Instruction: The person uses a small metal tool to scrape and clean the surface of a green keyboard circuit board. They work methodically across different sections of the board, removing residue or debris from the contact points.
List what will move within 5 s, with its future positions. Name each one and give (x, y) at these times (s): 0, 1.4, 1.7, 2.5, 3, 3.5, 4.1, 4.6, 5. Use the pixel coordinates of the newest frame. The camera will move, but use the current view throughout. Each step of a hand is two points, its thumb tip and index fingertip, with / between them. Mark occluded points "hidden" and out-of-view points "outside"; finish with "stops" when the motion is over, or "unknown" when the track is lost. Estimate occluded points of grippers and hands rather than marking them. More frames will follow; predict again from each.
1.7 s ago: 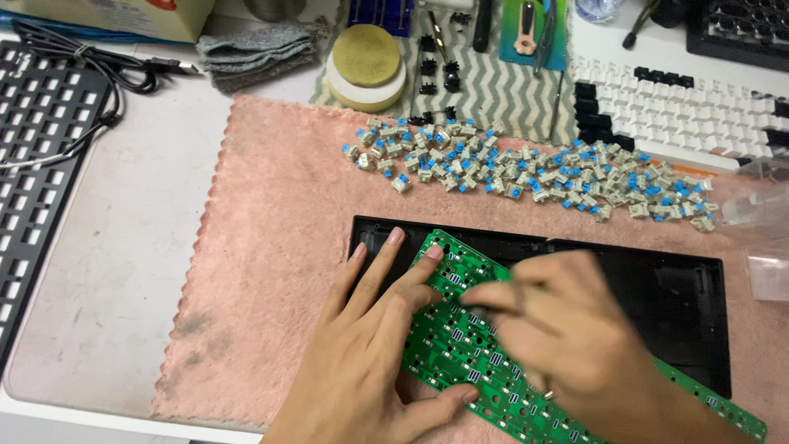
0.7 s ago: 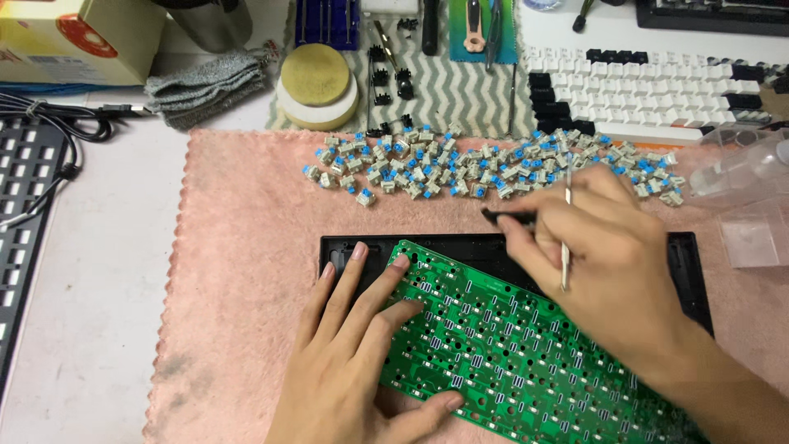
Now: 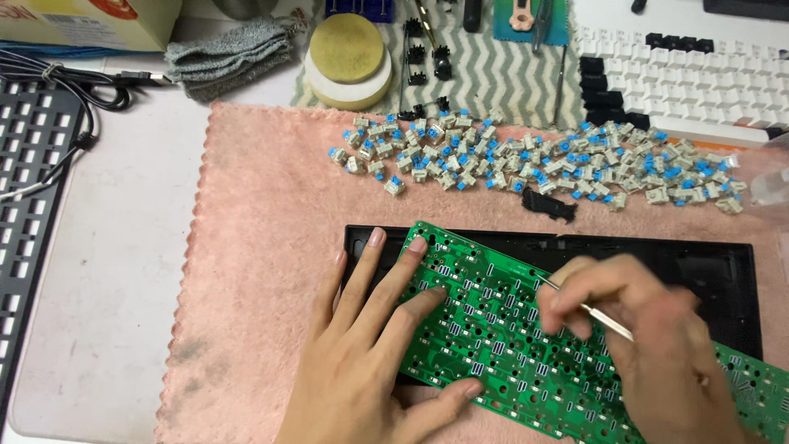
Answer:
green keyboard circuit board: (579, 364) (542, 312) (550, 326) (558, 323) (556, 324) (557, 327) (551, 321) stops
small silver screwdriver: (592, 312) (510, 329) (531, 318) (509, 335) (508, 336) (509, 338) (512, 330) (510, 333) (529, 309)
left hand: (482, 386)/(446, 295) (474, 345)/(450, 287) (490, 357)/(453, 288) (482, 357)/(447, 289) (479, 359)/(446, 290) stops
right hand: (670, 293)/(560, 311) (473, 294)/(496, 336) (479, 305)/(509, 315) (469, 304)/(508, 334) (467, 290)/(512, 341) (468, 297)/(522, 341) (468, 304)/(504, 336) (466, 293)/(484, 337) (479, 300)/(519, 301)

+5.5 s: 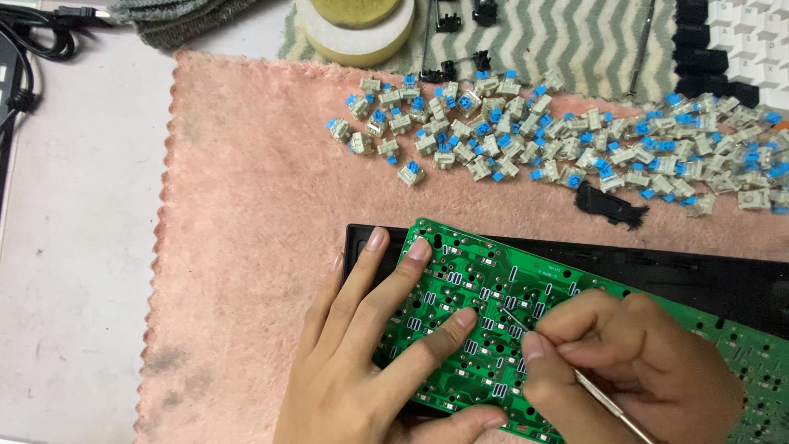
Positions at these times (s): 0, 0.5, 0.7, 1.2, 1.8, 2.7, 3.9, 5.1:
small silver screwdriver: (579, 376) (549, 384) (551, 387) (553, 386) stops
left hand: (510, 421)/(470, 319) (505, 411)/(470, 319) (508, 410)/(470, 320) (508, 412)/(470, 320) (507, 408)/(472, 321) (494, 387)/(472, 321) stops
right hand: (517, 345)/(576, 380) (502, 329)/(545, 398) (505, 327)/(544, 399) (497, 332)/(554, 394) (503, 331)/(568, 403) (499, 336)/(560, 402) (502, 335)/(562, 393) (500, 336)/(560, 394)

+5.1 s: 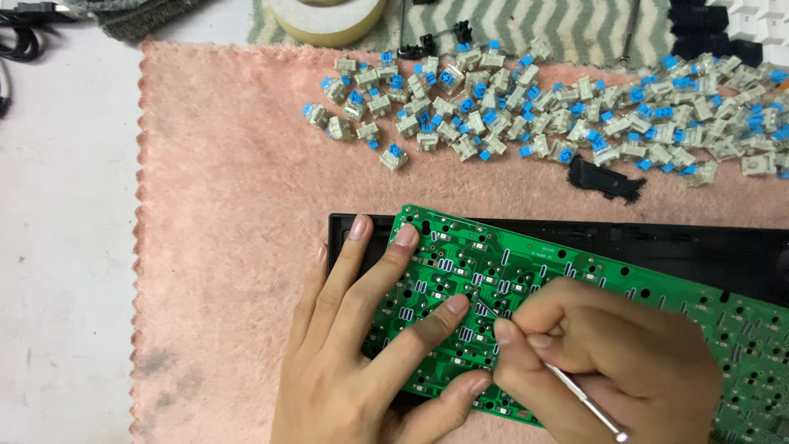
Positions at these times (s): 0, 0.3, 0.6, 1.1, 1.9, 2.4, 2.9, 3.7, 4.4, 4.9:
right hand: (489, 319)/(551, 376) (490, 317)/(549, 378) (491, 318)/(550, 382) (492, 317)/(549, 375) (488, 318)/(543, 374) (492, 319)/(548, 376) (493, 319)/(557, 378) (497, 319)/(566, 390) (489, 316)/(556, 379) (490, 319)/(563, 381)

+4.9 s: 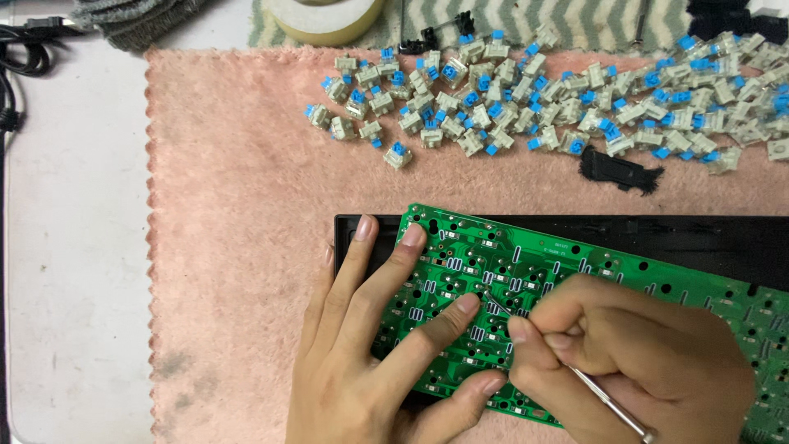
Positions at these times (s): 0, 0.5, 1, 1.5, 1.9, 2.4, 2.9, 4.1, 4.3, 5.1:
green keyboard circuit board: (620, 372) (620, 372) (626, 373) (625, 371) (626, 374) (597, 376) (602, 356) (621, 359) (625, 362) (632, 353)
small silver screwdriver: (568, 366) (569, 365) (571, 368) (566, 365) (580, 362) (579, 362) (578, 349) (560, 368) (561, 368) (571, 368)
left hand: (501, 378)/(472, 308) (503, 378)/(473, 306) (506, 376)/(477, 307) (505, 373)/(476, 305) (506, 377)/(473, 307) (442, 402)/(385, 279) (515, 386)/(505, 358) (519, 423)/(503, 320) (526, 415)/(507, 325) (527, 415)/(509, 325)
right hand: (501, 318)/(578, 382) (503, 314)/(583, 387) (512, 316)/(589, 384) (506, 315)/(584, 383) (509, 314)/(602, 383) (514, 313)/(607, 392) (514, 306)/(581, 385) (502, 312)/(587, 392) (505, 313)/(585, 393) (519, 305)/(614, 378)

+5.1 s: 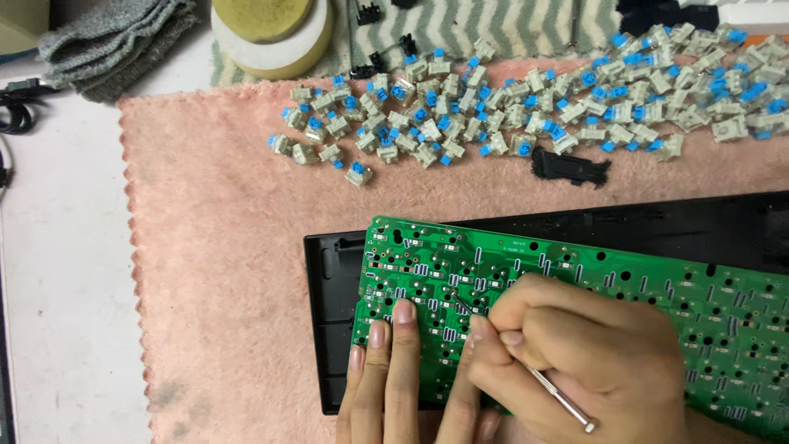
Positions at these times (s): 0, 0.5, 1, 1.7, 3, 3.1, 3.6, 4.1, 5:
green keyboard circuit board: (586, 345) (583, 343) (582, 344) (596, 343) (666, 420) outside outside outside outside
small silver screwdriver: (525, 365) (527, 361) (528, 361) (541, 362) (663, 170) (654, 163) (701, 217) outside (650, 231)
small black cloth scrap: (571, 166) (571, 166) (571, 166) (571, 166) (556, 141) (553, 136) (566, 145) (474, 379) (515, 180)
left hand: (491, 414)/(475, 329) (491, 414)/(476, 331) (489, 404)/(475, 330) (493, 420)/(478, 331) (461, 394)/(383, 319) (453, 414)/(371, 331) (415, 422)/(356, 314) (410, 419)/(355, 315) (390, 414)/(354, 350)
right hand: (477, 310)/(562, 371) (474, 311)/(559, 370) (477, 312)/(557, 369) (482, 315)/(551, 376) (574, 202)/(632, 198) (576, 195)/(622, 191) (618, 205)/(714, 222) outside (538, 222)/(658, 275)

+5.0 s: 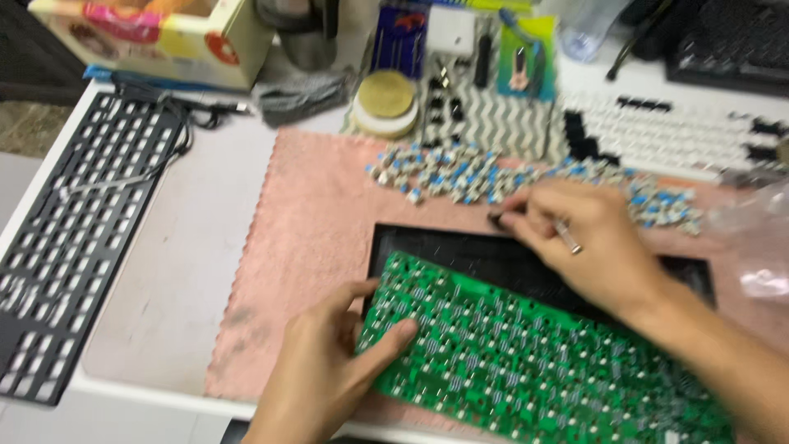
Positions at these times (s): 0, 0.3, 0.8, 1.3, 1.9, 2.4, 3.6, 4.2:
green keyboard circuit board: (542, 365) (532, 341) (558, 320) (540, 311) (549, 294) (554, 301) (543, 303) (542, 299)
small silver screwdriver: (556, 222) (583, 210) (652, 251) (595, 256) (604, 246) (599, 243) (580, 244) (581, 247)
left hand: (409, 325)/(387, 295) (370, 296)/(388, 313) (381, 281)/(395, 308) (338, 276)/(357, 287) (324, 284)/(314, 222) (315, 277)/(299, 219) (340, 144)/(353, 125) (354, 144)/(336, 65)
right hand: (508, 219)/(559, 241) (520, 223)/(580, 233) (612, 226)/(592, 248) (559, 246)/(547, 234) (570, 227)/(549, 216) (560, 229)/(543, 217) (546, 233)/(524, 207) (544, 238)/(526, 224)

